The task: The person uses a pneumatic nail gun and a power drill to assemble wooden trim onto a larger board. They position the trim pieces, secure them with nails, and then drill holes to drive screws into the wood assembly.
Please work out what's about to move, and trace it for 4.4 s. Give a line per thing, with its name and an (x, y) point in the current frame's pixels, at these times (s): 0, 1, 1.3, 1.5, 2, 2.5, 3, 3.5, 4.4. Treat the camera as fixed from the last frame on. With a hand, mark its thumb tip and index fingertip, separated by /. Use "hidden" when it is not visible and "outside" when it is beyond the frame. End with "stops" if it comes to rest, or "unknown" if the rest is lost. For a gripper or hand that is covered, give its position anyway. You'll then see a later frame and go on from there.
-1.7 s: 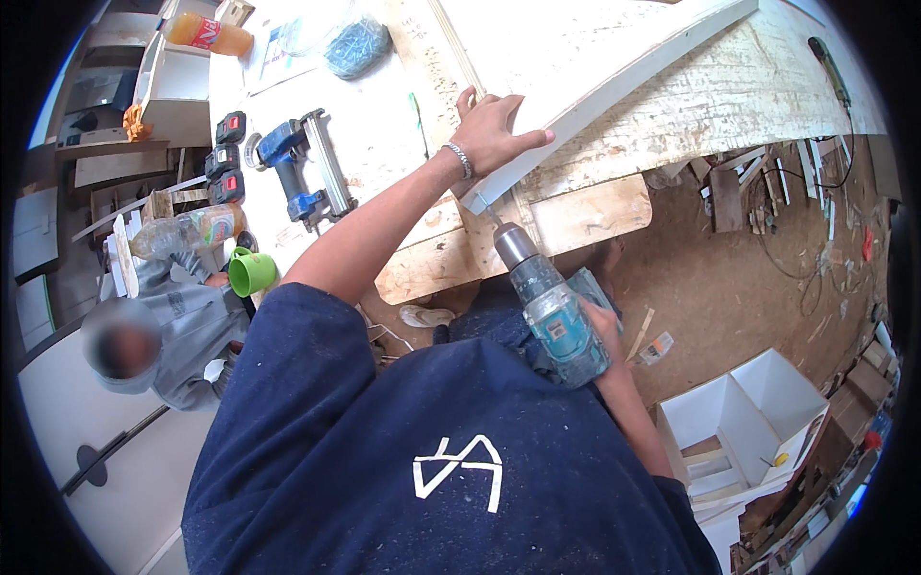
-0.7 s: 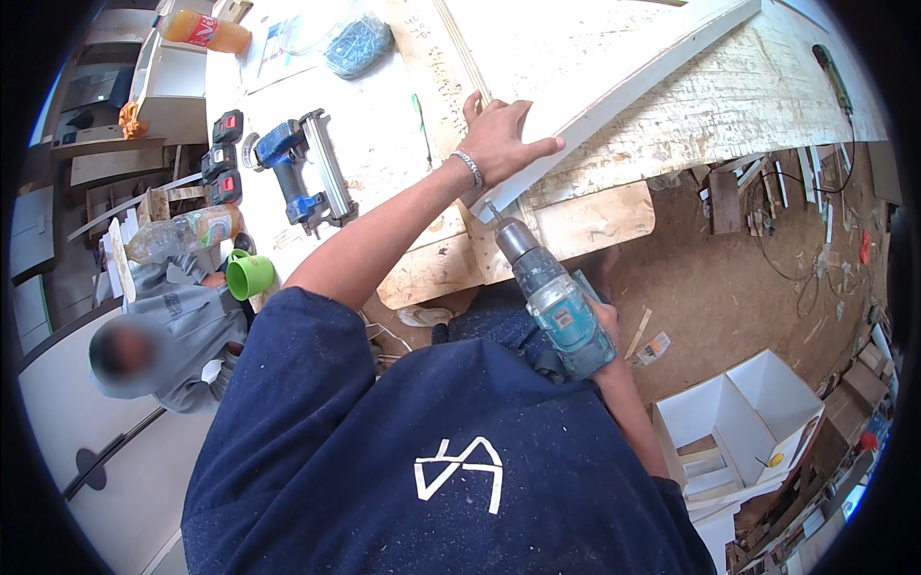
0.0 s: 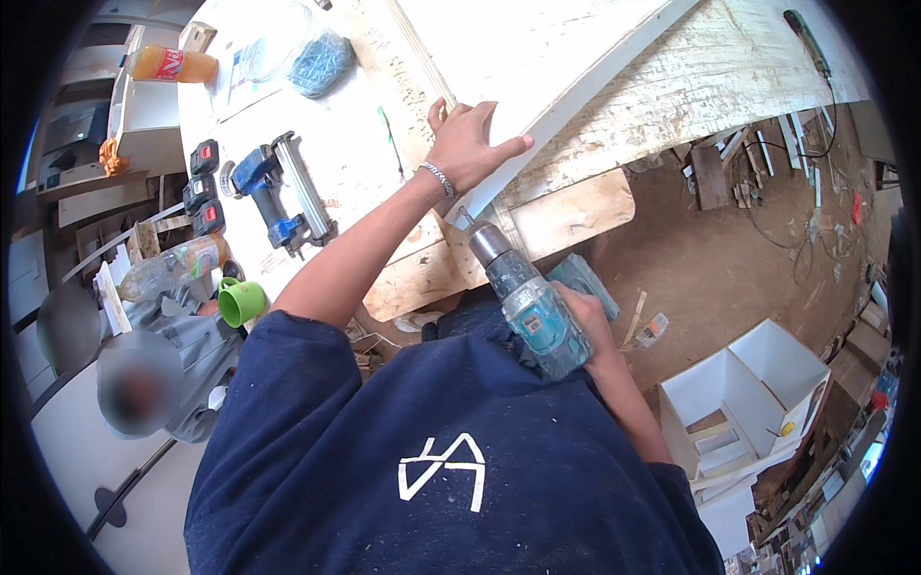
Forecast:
teal cordless drill: (535, 309) (771, 293) hidden outside outside outside stops
thick assembled white wooden beam: (578, 89) (607, 69) (587, 95) (615, 74) (614, 70) (593, 89) stops
left hand: (532, 146)/(489, 110) (530, 184)/(504, 141) (535, 192)/(496, 146) (540, 192)/(493, 146) (494, 200)/(469, 198) (364, 196)/(380, 230) (363, 207)/(365, 243) (355, 206)/(371, 229) (355, 206)/(377, 224)
right hand: (536, 321)/(540, 290) (720, 295)/(722, 271) (746, 89)/(727, 49) outside outside (489, 166)/(449, 147) (413, 232)/(355, 227) (392, 237)/(350, 211) (361, 235)/(346, 224)

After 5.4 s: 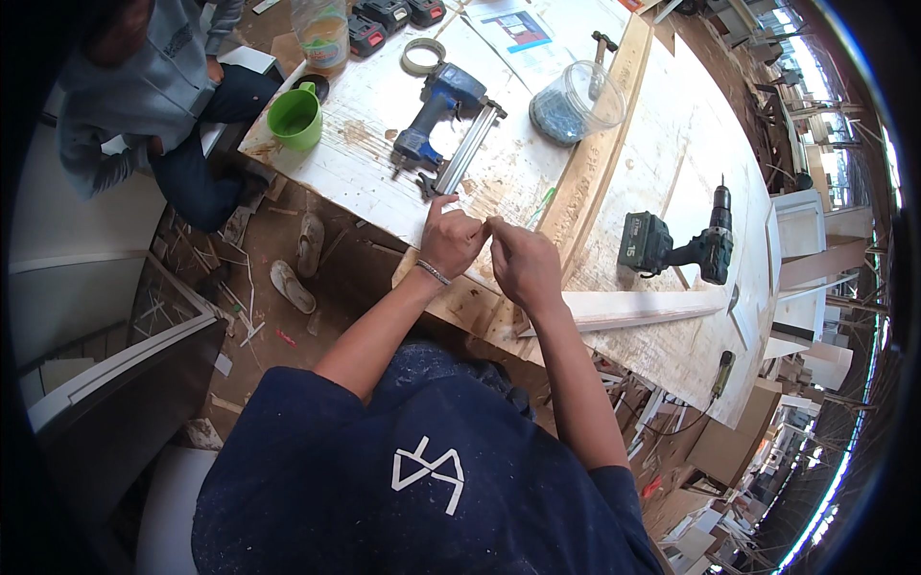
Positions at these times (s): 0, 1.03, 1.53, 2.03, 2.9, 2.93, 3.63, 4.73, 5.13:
left hand: (492, 222)/(473, 240) (406, 259)/(385, 219) (410, 256)/(384, 217) (382, 257)/(368, 205) (387, 259)/(380, 244) (386, 260)/(378, 236) (380, 267)/(361, 207) (574, 317)/(575, 288) (578, 362)/(590, 320)
right hand: (496, 240)/(493, 222) (411, 261)/(397, 218) (440, 260)/(433, 218) (389, 252)/(386, 205) (384, 238)/(375, 194) (386, 241)/(377, 196) (402, 282)/(395, 235) (588, 351)/(583, 350) (655, 327)/(637, 310)

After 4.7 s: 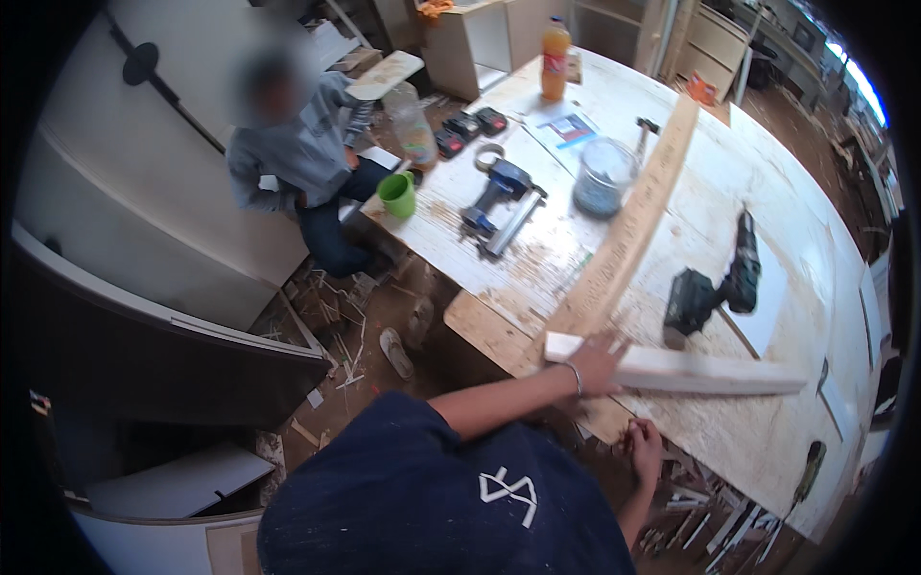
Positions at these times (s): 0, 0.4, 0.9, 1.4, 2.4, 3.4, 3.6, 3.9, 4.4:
thick assembled white wooden beam: (679, 371) (679, 385) (764, 357) (624, 203) (543, 164) hidden hidden hidden hidden
left hand: (613, 376)/(614, 347) (601, 410)/(613, 364) (586, 425)/(578, 381) (546, 331)/(531, 313) (494, 220)/(470, 197) (655, 568)/(662, 561) outside outside outside
right hand: (633, 420)/(630, 420) (712, 396)/(696, 382) (750, 389)/(745, 357) (639, 201)/(635, 207) (589, 421)/(581, 429) outside outside outside outside

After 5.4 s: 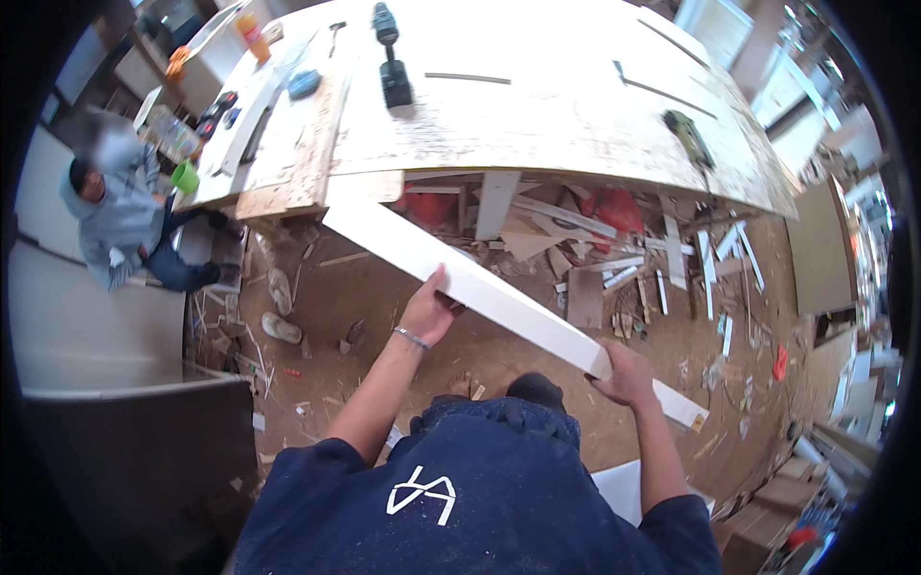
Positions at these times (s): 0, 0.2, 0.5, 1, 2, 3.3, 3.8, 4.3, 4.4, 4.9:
white-faced wooden trim strip: (521, 312) (508, 236) (475, 151) (436, 138) (515, 132) (437, 123) stops
trim strip with bare wood and white faces: hidden hidden (478, 151) (475, 135) (514, 95) (430, 100) stops
left hand: (443, 266)/(460, 264) (442, 213)/(453, 222) (412, 151)/(424, 174) (436, 162)/(430, 179) (398, 184)/(408, 136) (412, 179)/(422, 145) (396, 179)/(412, 142) (401, 166)/(403, 133) (399, 161)/(398, 130) (345, 141)/(326, 120)
right hand: (591, 378)/(601, 344) (596, 291)/(598, 259) (563, 188)/(559, 161) (571, 145)/(568, 124) (610, 147)/(650, 162) (596, 221)/(620, 211) (444, 169)/(441, 136) (447, 157)/(438, 133) (444, 156)/(436, 132) (327, 149)/(319, 125)

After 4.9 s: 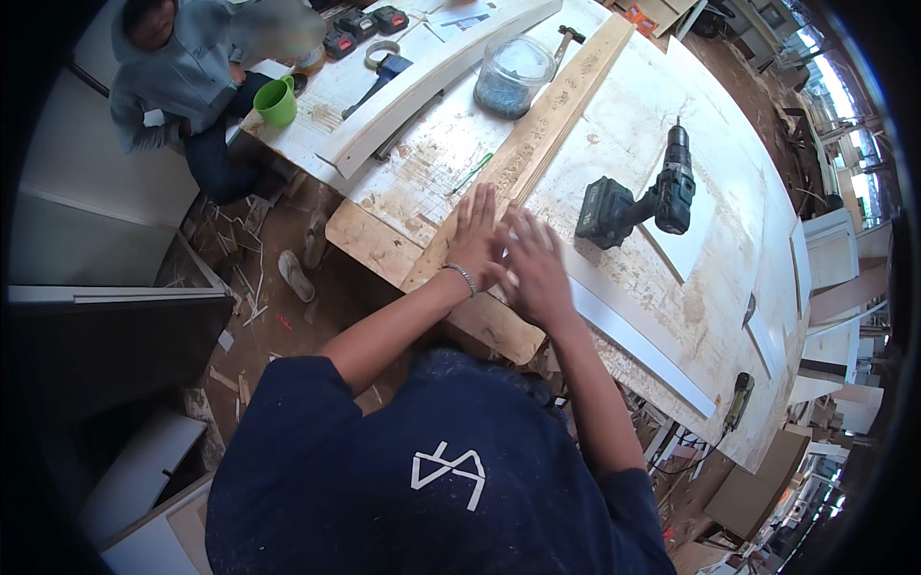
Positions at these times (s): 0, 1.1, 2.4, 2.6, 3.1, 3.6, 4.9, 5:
left hand: (516, 248)/(513, 200) (468, 267)/(444, 230) (485, 188)/(489, 185) (500, 188)/(503, 186) (497, 236)/(502, 232) (556, 318)/(569, 273) (565, 305)/(570, 268) (565, 305)/(567, 269)
right hand: (498, 268)/(510, 225) (476, 160)/(462, 136) (601, 165)/(555, 112) (602, 173)/(559, 119) (577, 288)/(586, 264) (591, 345)/(618, 308) (614, 335)/(644, 299) (605, 341)/(635, 298)

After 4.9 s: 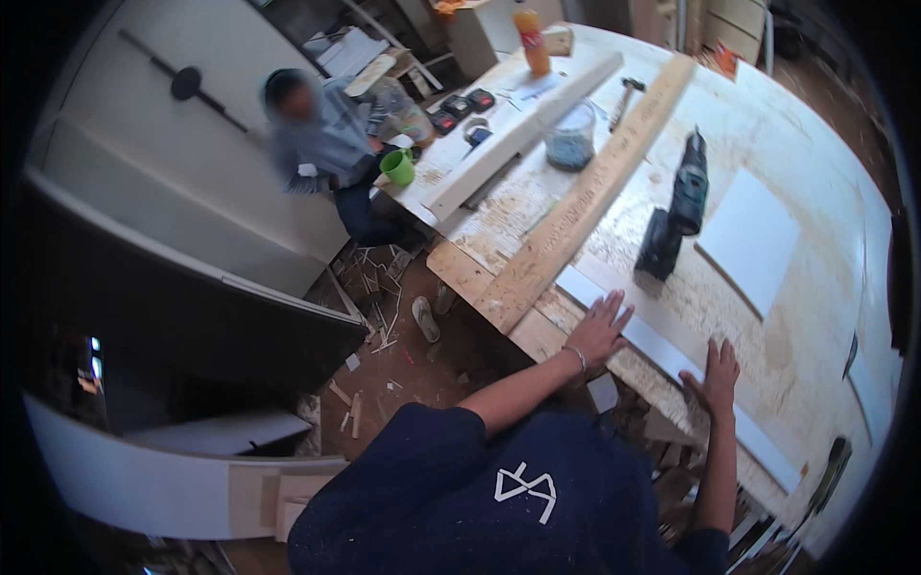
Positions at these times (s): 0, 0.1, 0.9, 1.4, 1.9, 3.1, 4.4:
white-faced wooden trim strip: (679, 368) (679, 368) (675, 355) (657, 365) (656, 357) stops
left hand: (629, 341)/(633, 303) (628, 341)/(630, 304) (627, 332)/(629, 301) (625, 336)/(631, 322) (627, 346)/(634, 315) (632, 330)/(613, 310) (562, 245)/(564, 230)
right hand: (686, 378)/(718, 336) (675, 384)/(707, 335) (691, 352)/(709, 328) (701, 342)/(716, 339) (703, 358)/(709, 345) (692, 360)/(705, 316) (681, 318)/(688, 337)

